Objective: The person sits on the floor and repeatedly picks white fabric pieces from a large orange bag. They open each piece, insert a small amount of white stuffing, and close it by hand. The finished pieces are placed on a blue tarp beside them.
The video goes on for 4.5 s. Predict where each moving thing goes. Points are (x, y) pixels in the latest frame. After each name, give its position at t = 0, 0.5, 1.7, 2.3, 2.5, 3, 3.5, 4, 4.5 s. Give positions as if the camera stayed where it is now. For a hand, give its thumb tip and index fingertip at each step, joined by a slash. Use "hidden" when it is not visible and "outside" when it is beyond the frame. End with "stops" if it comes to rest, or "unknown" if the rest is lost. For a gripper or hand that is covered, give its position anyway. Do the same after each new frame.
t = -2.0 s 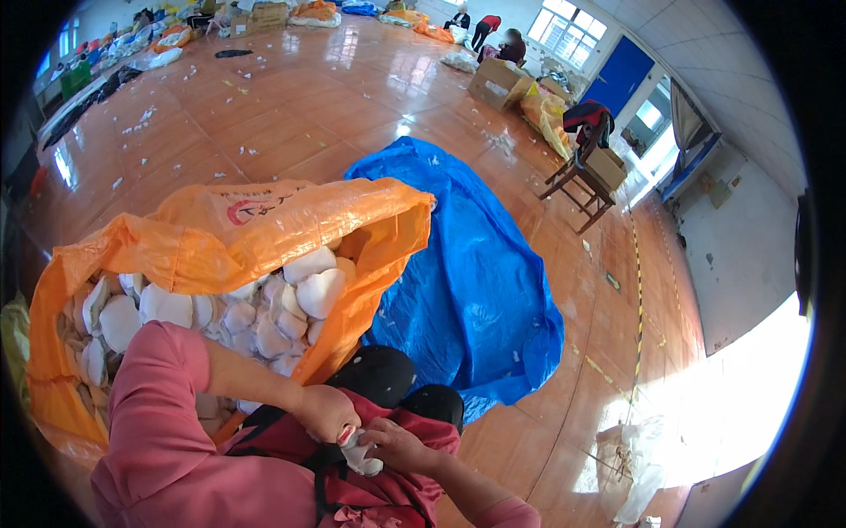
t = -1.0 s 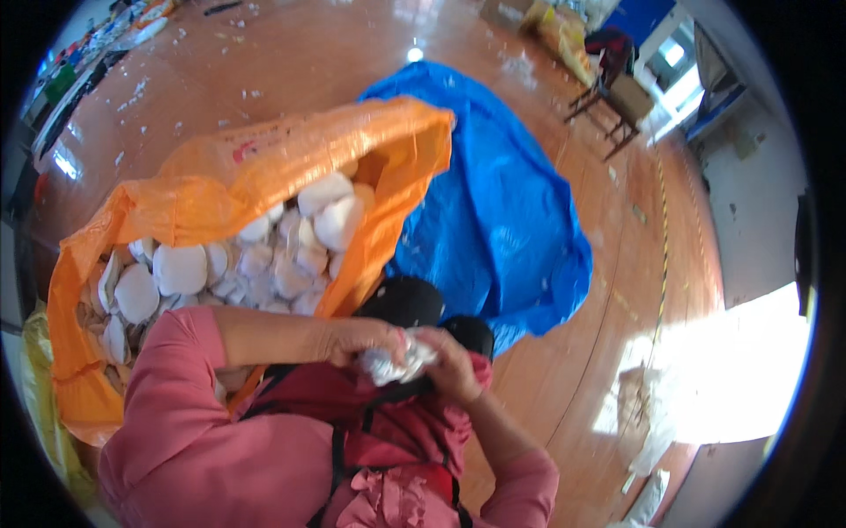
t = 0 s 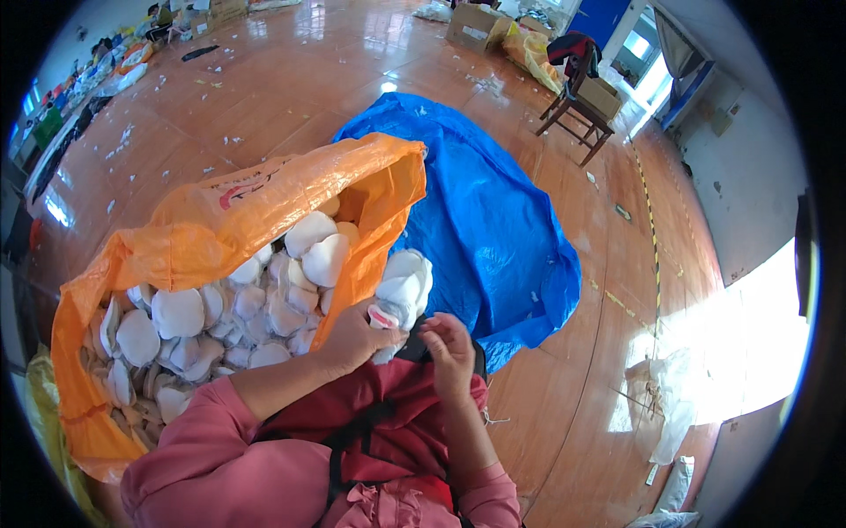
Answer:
white fabric bundle with red detail: (399, 300) (408, 327) (419, 348) (420, 346) (402, 361) (391, 348) (392, 358) (393, 370) (393, 377)
left hand: (402, 333)/(396, 320) (410, 367)/(407, 348) (421, 376)/(422, 376) (389, 372)/(378, 352) (366, 368)/(366, 356) (385, 346)/(373, 303) (388, 333)/(381, 319) (389, 377)/(399, 358) (388, 381)/(376, 374)
right hand: (424, 335)/(436, 318) (417, 349)/(421, 335) (439, 350)/(430, 358) (465, 364)/(456, 370) (423, 378)/(433, 358) (388, 368)/(405, 351) (401, 375)/(403, 365) (404, 379)/(403, 343) (406, 381)/(403, 357)

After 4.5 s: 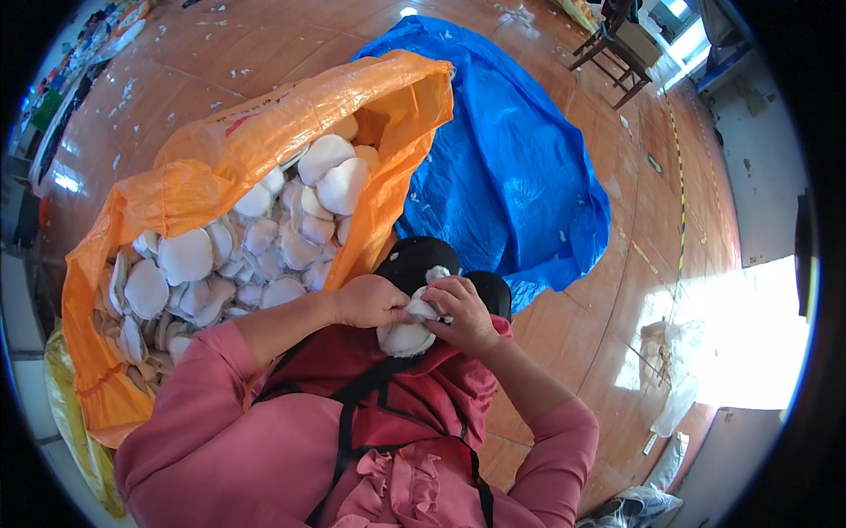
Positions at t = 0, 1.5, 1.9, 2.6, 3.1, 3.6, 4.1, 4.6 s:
white fabric bundle with red detail: (414, 318) (427, 335) (422, 341) (408, 351) (396, 355) (405, 332) (415, 317) (426, 331)
left hand: (408, 323)/(395, 314) (412, 366)/(408, 360) (415, 343)/(409, 338) (418, 335)/(427, 342) (400, 337)/(403, 336) (405, 312)/(408, 299) (418, 293)/(411, 273) (419, 321)/(436, 307)
right hand: (428, 323)/(426, 296) (433, 355)/(431, 335) (436, 352)/(437, 340) (423, 358)/(431, 354) (421, 351)/(424, 344) (428, 343)/(430, 325) (434, 320)/(441, 305) (423, 326)/(437, 315)

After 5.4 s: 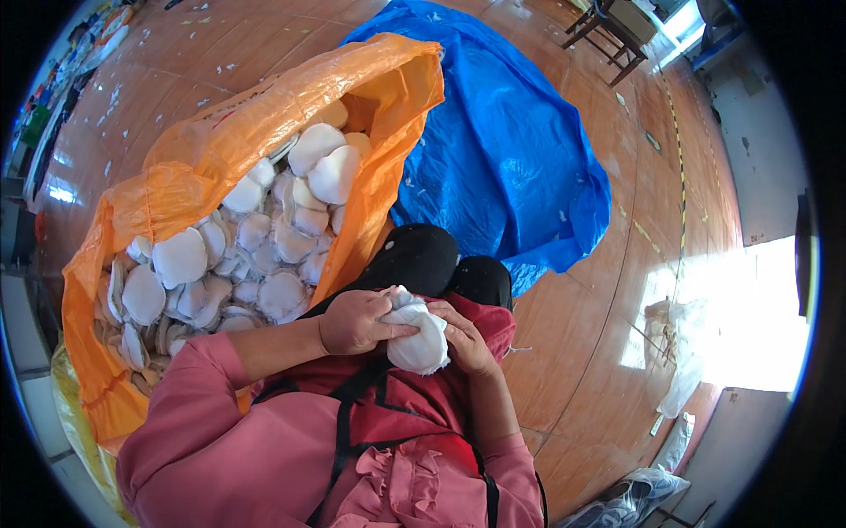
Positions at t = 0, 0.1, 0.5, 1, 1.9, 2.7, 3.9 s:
white fabric bundle with red detail: (415, 331) (415, 328) (415, 323) (421, 314) (416, 298) (418, 283) (406, 261)
left hand: (398, 336)/(420, 334) (399, 331)/(420, 330) (398, 329)/(410, 304) (421, 309)/(411, 284) (429, 270)/(420, 251) (435, 242)/(417, 233) (418, 226)/(414, 238)
right hand: (440, 331)/(425, 313) (447, 337)/(426, 311) (422, 322)/(423, 302) (420, 314)/(430, 288) (424, 312)/(437, 290) (414, 290)/(429, 271) (413, 278)/(425, 259)

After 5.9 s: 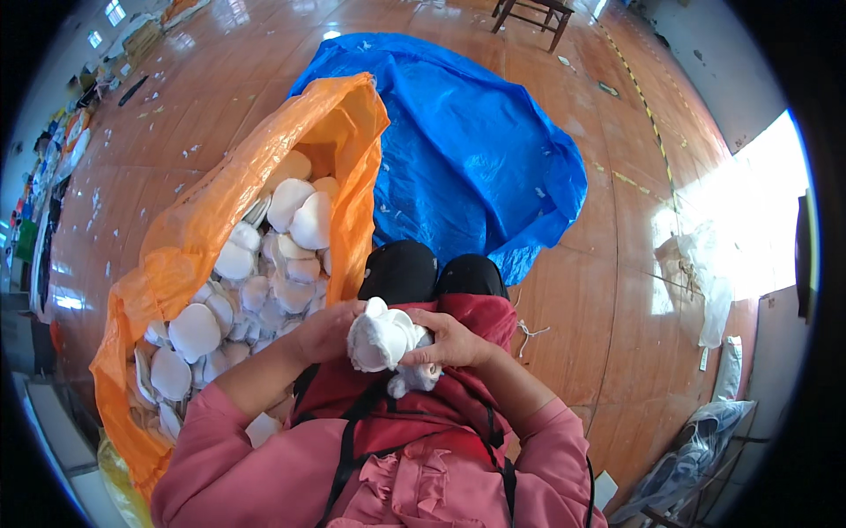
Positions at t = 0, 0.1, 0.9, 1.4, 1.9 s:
white fabric bundle with red detail: (394, 347) (389, 354) (396, 378) (404, 374) (410, 378)
left hand: (366, 308)/(388, 316) (372, 310)/(389, 319) (382, 376)/(379, 365) (379, 386)/(388, 361) (378, 386)/(383, 375)
right hand: (402, 363)/(389, 326) (403, 371)/(386, 338) (409, 343)/(410, 347) (400, 340)/(405, 346) (397, 341)/(401, 349)

